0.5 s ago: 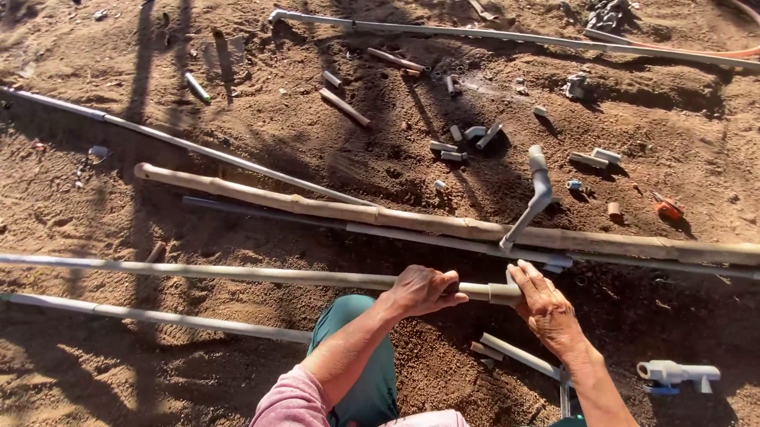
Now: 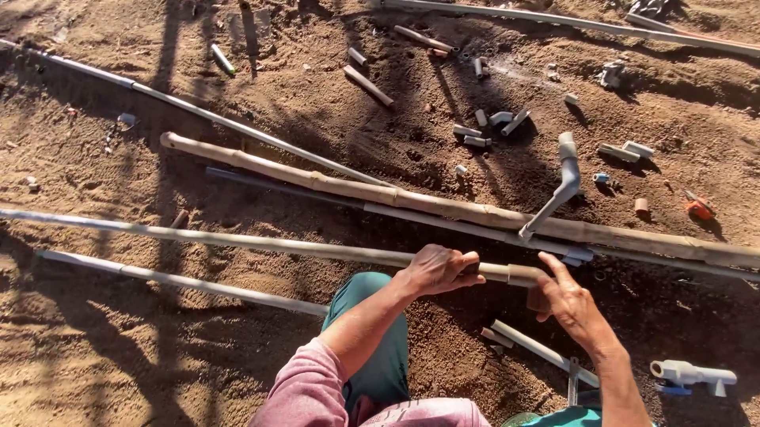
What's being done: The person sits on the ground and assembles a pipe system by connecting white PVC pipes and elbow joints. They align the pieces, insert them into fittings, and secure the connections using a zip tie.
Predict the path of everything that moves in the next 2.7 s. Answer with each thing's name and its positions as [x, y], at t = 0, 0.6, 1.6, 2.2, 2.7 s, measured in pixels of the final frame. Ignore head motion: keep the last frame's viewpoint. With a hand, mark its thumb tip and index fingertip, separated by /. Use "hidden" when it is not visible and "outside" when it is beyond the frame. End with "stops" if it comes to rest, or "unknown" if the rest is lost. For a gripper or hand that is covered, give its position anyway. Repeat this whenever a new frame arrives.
long white PVC pipe: [255, 242] [253, 241] [283, 243] [300, 245] [304, 249]
right hand: [542, 280]/[541, 254] [545, 304]/[538, 268] [533, 283]/[537, 302] [536, 264]/[538, 292] [539, 263]/[535, 292]

